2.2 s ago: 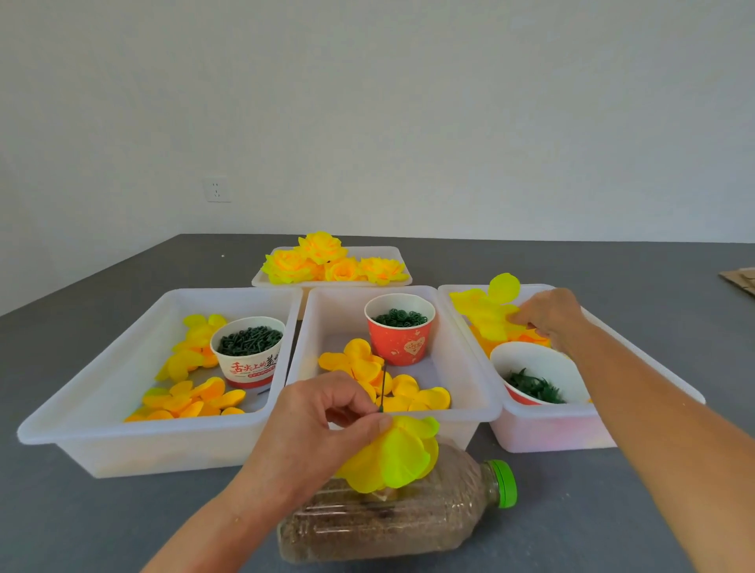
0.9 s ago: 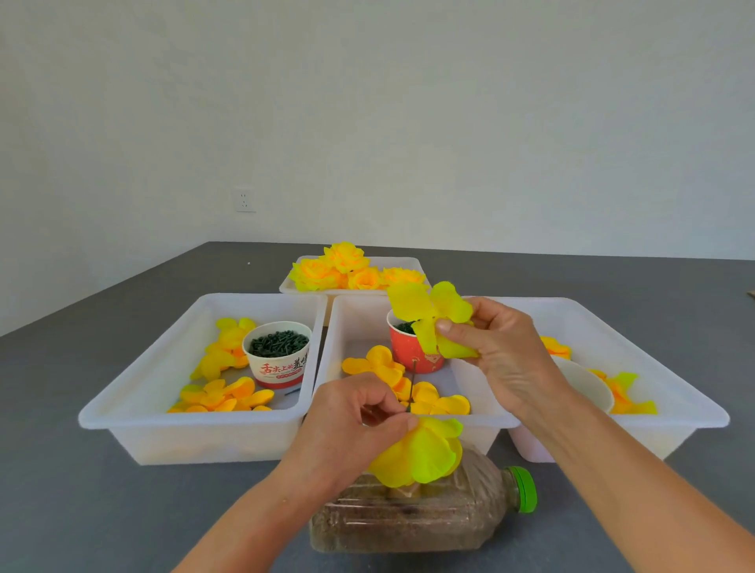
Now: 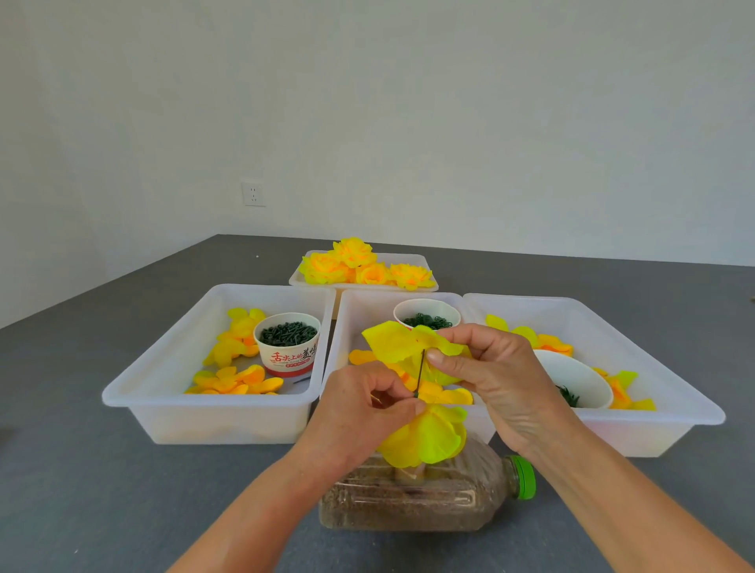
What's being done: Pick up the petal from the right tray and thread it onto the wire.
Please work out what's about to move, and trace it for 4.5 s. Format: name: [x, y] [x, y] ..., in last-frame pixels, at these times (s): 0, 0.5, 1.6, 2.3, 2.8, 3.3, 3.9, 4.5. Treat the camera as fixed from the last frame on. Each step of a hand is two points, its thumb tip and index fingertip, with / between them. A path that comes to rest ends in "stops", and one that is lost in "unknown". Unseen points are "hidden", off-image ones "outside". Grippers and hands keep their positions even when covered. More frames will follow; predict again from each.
yellow-green fabric petal: [416, 347] [418, 347] [418, 394] [409, 404] [409, 409] [407, 420] [407, 428] [421, 421]
left hand: [425, 402]/[419, 406] [425, 401]/[418, 409] [398, 411]/[406, 393] [388, 390]/[393, 350] [404, 379]/[399, 366] [400, 400]/[405, 377] [426, 402]/[428, 396] [431, 407]/[420, 412]
right hand: [429, 360]/[421, 341] [435, 359]/[428, 337] [429, 386]/[413, 376] [422, 401]/[412, 397] [424, 399]/[409, 399] [433, 412]/[412, 412] [442, 420]/[424, 420] [461, 410]/[472, 399]

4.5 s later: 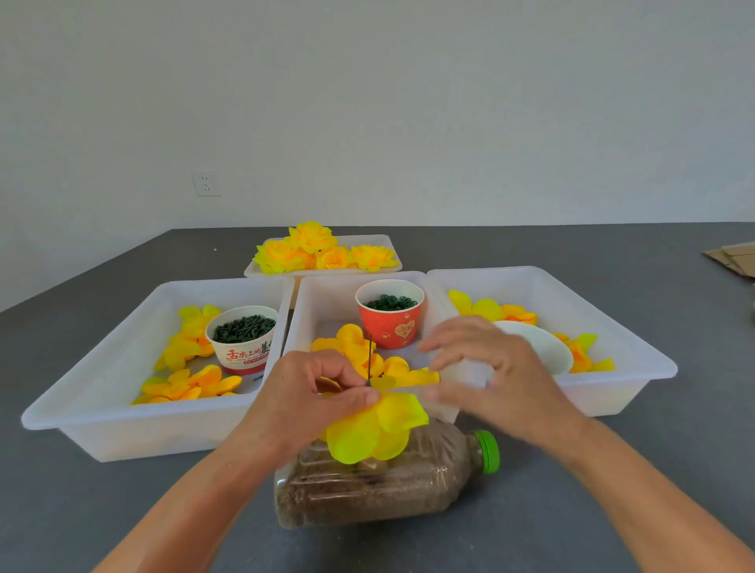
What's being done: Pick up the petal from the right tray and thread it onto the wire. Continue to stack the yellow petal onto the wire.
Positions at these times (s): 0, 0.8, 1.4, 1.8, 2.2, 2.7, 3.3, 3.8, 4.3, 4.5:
yellow-green fabric petal: [475, 307] [493, 271] [409, 302] [382, 324] [379, 326] [373, 329] [370, 342] [377, 330] [366, 349] [373, 348]
left hand: [384, 394]/[372, 400] [381, 397]/[370, 400] [382, 393]/[374, 397] [379, 391]/[373, 396] [381, 389]/[374, 395] [380, 389]/[376, 393] [377, 391]/[376, 387] [381, 392]/[375, 394] [377, 389]/[380, 376] [378, 390]/[376, 388]
right hand: [414, 393]/[426, 381] [498, 278]/[504, 282] [410, 305]/[411, 294] [379, 328]/[382, 314] [377, 330]/[377, 311] [370, 334]/[365, 317] [374, 341]/[364, 324] [373, 332]/[370, 317] [385, 354]/[368, 342] [386, 354]/[363, 327]

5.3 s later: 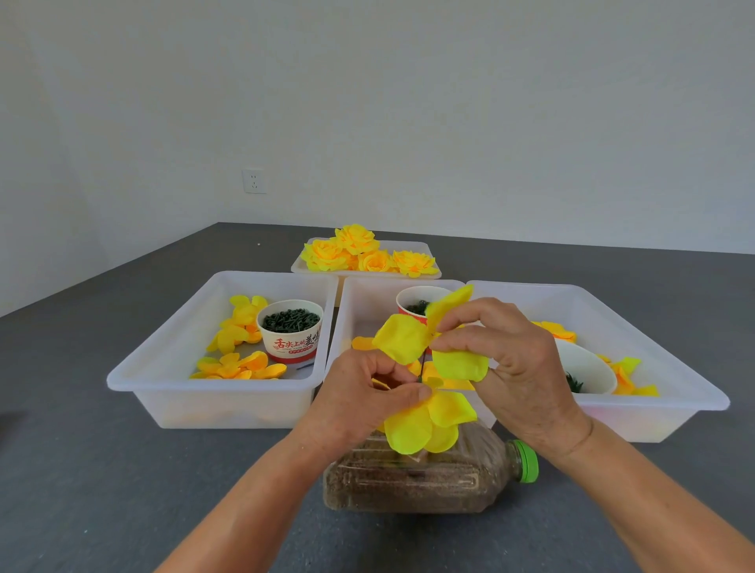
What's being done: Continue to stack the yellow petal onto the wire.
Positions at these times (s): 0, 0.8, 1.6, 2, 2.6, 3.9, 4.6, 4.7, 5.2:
yellow-green fabric petal: [427, 411] [427, 410] [428, 411] [427, 411] [423, 413] [406, 432] stops
yellow-green fabric petal: [429, 337] [438, 332] [433, 333] [432, 345] [426, 363] [425, 380] [428, 393] [427, 394] [423, 405]
left hand: [428, 390]/[424, 390] [431, 388]/[426, 391] [431, 389]/[427, 393] [431, 388]/[426, 391] [432, 388]/[430, 389] [404, 388]/[420, 359] [397, 388]/[417, 369] [391, 391]/[416, 371] [377, 402]/[408, 388]
right hand: [435, 350]/[431, 344] [438, 324]/[441, 309] [430, 329]/[434, 320] [430, 347]/[423, 328] [427, 369]/[421, 359] [430, 390]/[423, 378] [447, 388]/[434, 384] [447, 390]/[432, 386] [449, 405]/[429, 404]

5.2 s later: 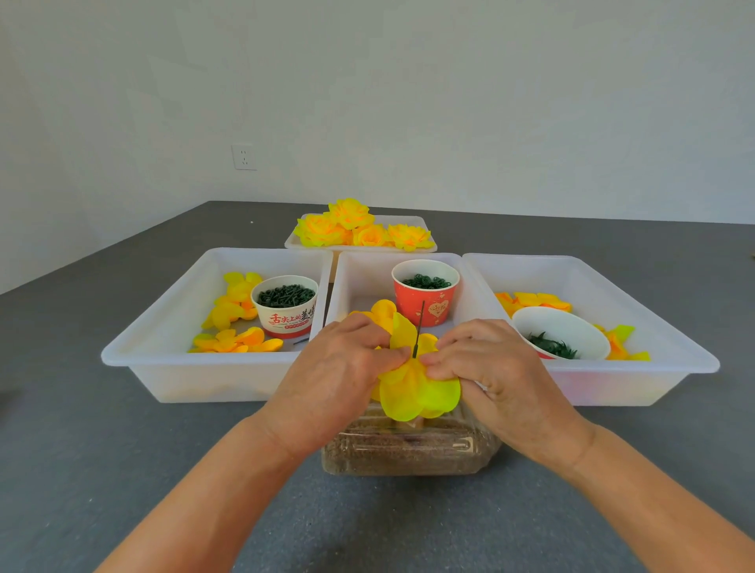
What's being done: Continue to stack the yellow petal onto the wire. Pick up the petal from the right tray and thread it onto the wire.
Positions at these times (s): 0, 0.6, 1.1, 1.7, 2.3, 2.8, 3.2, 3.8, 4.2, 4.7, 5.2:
yellow-green fabric petal: hidden hidden hidden hidden hidden [501, 299] [521, 248] [475, 266] [442, 297] [425, 311] [421, 299]
left hand: [373, 371]/[404, 357] [413, 342]/[418, 349] [419, 363]/[420, 358] [428, 353]/[420, 361] [426, 351]/[416, 362] [428, 349]/[419, 358] [426, 352]/[417, 362] [425, 353]/[417, 367] [428, 353]/[420, 365] [429, 351]/[423, 363] [428, 350]/[422, 357]
right hand: [444, 371]/[425, 371] [414, 362]/[413, 355] [418, 372]/[417, 363] [502, 287]/[502, 295] [509, 312]/[513, 309] [499, 310]/[497, 308] [533, 262]/[547, 252] [479, 274]/[484, 262] [440, 299]/[447, 288] [420, 316]/[421, 297] [431, 305]/[424, 284]

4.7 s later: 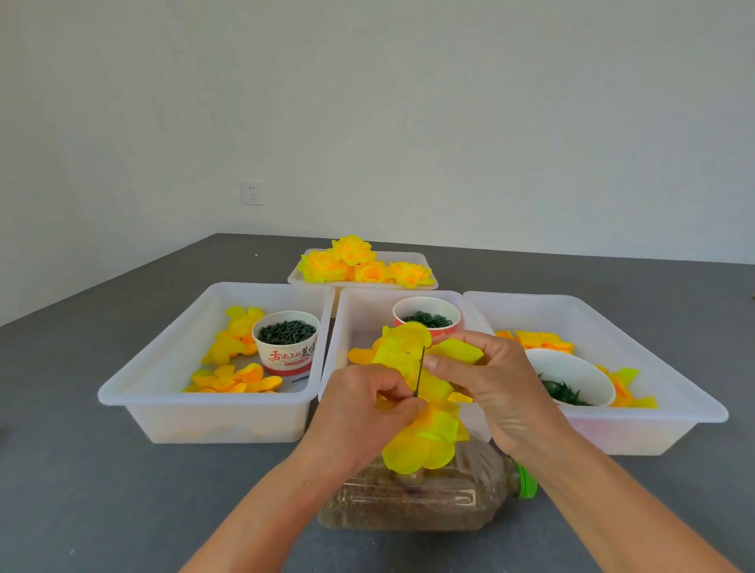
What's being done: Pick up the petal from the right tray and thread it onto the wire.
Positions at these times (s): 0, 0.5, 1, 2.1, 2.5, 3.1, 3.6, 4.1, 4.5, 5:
yellow-green fabric petal: [431, 422] [428, 422] [428, 421] [428, 424] [429, 423] [429, 424] [429, 424] [430, 423] [427, 422] [414, 416]
yellow-green fabric petal: [423, 356] [420, 345] [425, 354] [423, 359] [421, 370] [423, 342] [419, 341] [422, 349] [414, 376] [413, 386]
left hand: [427, 397]/[422, 409] [427, 396]/[420, 403] [426, 396]/[423, 403] [422, 394]/[419, 397] [423, 394]/[419, 388] [423, 399]/[421, 405] [423, 399]/[420, 405] [424, 398]/[421, 405] [418, 394]/[419, 386] [394, 397]/[405, 377]
right hand: [419, 361]/[420, 341] [429, 352]/[423, 330] [423, 352]/[422, 335] [421, 354]/[415, 342] [427, 360]/[411, 348] [425, 337]/[423, 317] [421, 341]/[423, 323] [423, 349]/[425, 334] [427, 369]/[417, 358] [436, 372]/[421, 361]

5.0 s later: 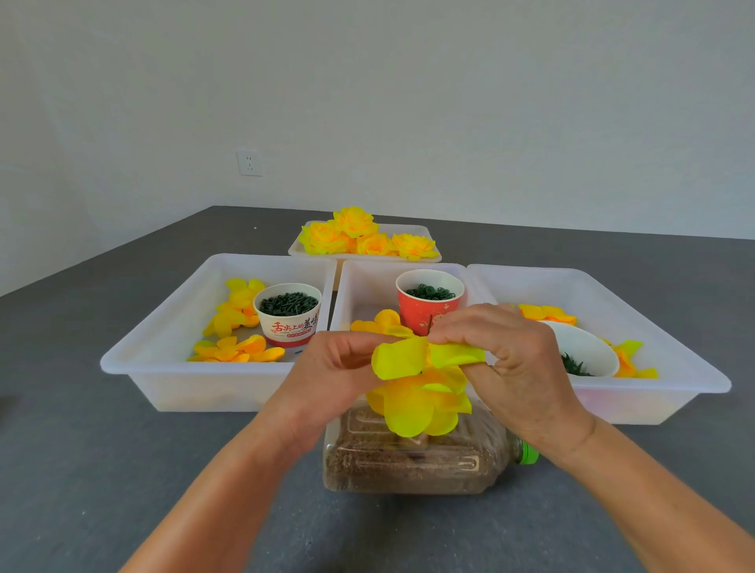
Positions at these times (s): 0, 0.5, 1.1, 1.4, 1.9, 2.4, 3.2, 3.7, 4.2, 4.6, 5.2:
yellow-green fabric petal: [422, 354] [423, 347] [421, 366] [422, 371] [422, 376] [422, 381] [418, 384] [420, 382] [421, 381] [422, 381] [420, 399]
left hand: [403, 365]/[413, 346] [385, 333]/[403, 336] [410, 335]/[399, 367] [403, 354]/[390, 382] [402, 362]/[389, 387] [397, 370]/[391, 392] [399, 370]/[373, 410] [407, 370]/[374, 411] [407, 370]/[375, 407] [411, 373]/[383, 384] [429, 382]/[426, 369]
right hand: [445, 341]/[430, 330] [440, 343]/[428, 329] [443, 356]/[425, 345] [443, 359]/[435, 354] [445, 365]/[435, 359] [441, 367]/[432, 360] [448, 379]/[426, 376] [455, 383]/[445, 379] [447, 384]/[456, 382] [438, 348]/[438, 344] [420, 378]/[410, 366]

